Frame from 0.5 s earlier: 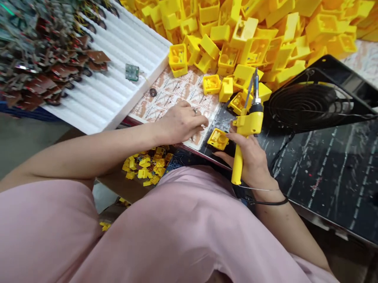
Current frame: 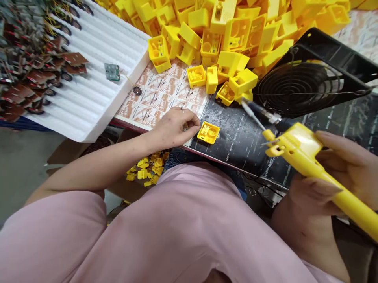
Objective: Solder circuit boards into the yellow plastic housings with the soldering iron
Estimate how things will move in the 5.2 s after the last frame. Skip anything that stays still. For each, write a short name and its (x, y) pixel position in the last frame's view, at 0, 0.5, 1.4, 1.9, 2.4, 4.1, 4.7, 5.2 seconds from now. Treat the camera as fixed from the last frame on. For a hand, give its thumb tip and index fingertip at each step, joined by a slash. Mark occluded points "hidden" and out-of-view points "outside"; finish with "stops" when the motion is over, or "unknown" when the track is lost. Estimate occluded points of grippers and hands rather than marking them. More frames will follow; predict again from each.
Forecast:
yellow soldering iron: (304, 157) (274, 174) (267, 168) (263, 164) (251, 165) (244, 104) (239, 109) (303, 135)
yellow plastic housing: (197, 76) (197, 76) (197, 76) (197, 76) (197, 76) (197, 76) (206, 125) (207, 125)
left hand: (197, 127)/(196, 130) (197, 128)/(196, 133) (197, 129)/(195, 134) (198, 130)/(197, 134) (199, 124)/(197, 126) (121, 79)/(131, 67) (178, 110)/(185, 112) (185, 97)/(191, 96)
right hand: (306, 177)/(330, 130) (261, 171)/(280, 154) unknown

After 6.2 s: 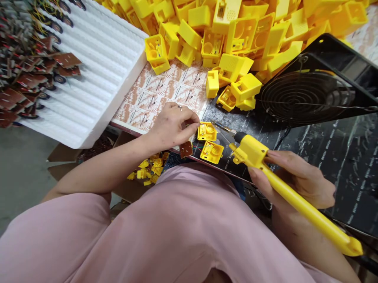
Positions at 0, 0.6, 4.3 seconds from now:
yellow soldering iron: (260, 163) (217, 125) (267, 167)
left hand: (196, 123)/(196, 127) (195, 132)/(193, 135) (200, 125)/(199, 127)
right hand: (247, 166)/(274, 150) (199, 138)/(198, 131) (252, 167)/(274, 150)

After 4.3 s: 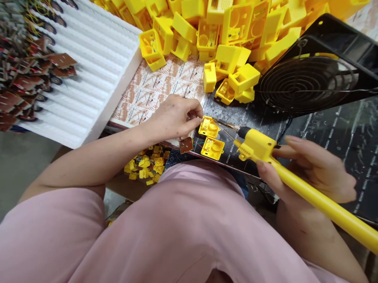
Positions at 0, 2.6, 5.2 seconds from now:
yellow soldering iron: (269, 157) (275, 131) (258, 125)
yellow plastic housing: (209, 127) (187, 127) hidden
left hand: (199, 120)/(199, 122) (181, 139)/(192, 120) (126, 26)/(117, 16)
right hand: (254, 158)/(276, 139) (247, 142)/(245, 127) (233, 136)/(233, 128)

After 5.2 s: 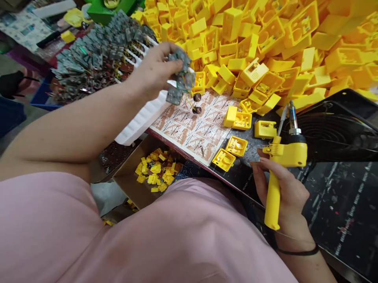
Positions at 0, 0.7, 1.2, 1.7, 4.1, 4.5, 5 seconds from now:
yellow soldering iron: (282, 161) (241, 156) (273, 173) (351, 229) (288, 207) (274, 203) (294, 205)
green circuit board: (174, 96) (204, 122) (195, 152) hidden hidden hidden hidden
green circuit board: (180, 60) (212, 96) stops
green circuit board: (185, 81) (197, 97) (205, 109) stops
left hand: (191, 71)/(185, 63) (202, 120)/(213, 112) (200, 151)/(206, 139) (214, 156)/(215, 157) (218, 151)/(217, 155) stops
right hand: (254, 165)/(258, 158) (221, 166)/(222, 161) (240, 175)/(247, 176) outside/(358, 202) (270, 201)/(304, 195) (264, 203)/(271, 206) (272, 198)/(285, 208)

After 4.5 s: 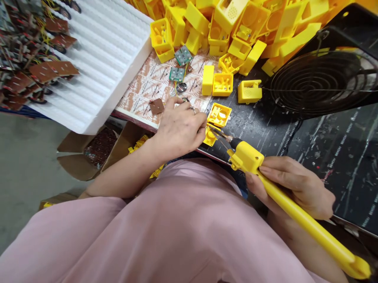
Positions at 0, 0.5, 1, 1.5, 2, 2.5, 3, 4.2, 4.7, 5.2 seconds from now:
yellow soldering iron: (256, 169) (276, 167) (281, 128) (250, 99) (236, 102) (238, 108) (325, 148) (252, 168) (261, 165) (270, 163)
yellow plastic housing: (219, 116) (219, 116) (219, 116) (221, 116) (219, 121) (216, 127) stops
left hand: (201, 126)/(198, 130) (200, 127)/(197, 130) (201, 124)/(199, 128) (158, 97)/(160, 94) (165, 102)/(167, 107) (170, 105)/(174, 105) (199, 118)/(199, 123) (197, 126)/(197, 131) (197, 125)/(194, 131) (203, 117)/(203, 122)
right hand: (247, 170)/(252, 172) (254, 164)/(267, 171) (249, 143)/(254, 128) (221, 123)/(226, 108) (215, 125)/(213, 113) (219, 126)/(216, 115) (317, 166)/outside (241, 168)/(251, 178) unknown

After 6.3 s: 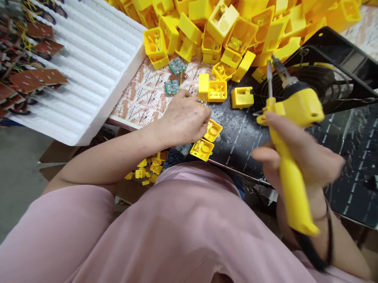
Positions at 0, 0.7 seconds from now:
yellow soldering iron: (288, 130) (214, 77)
yellow plastic housing: (217, 91) (194, 101)
left hand: (203, 123)/(200, 127) (165, 99)/(177, 94)
right hand: (241, 148)/(252, 127) (196, 111)/(196, 93)

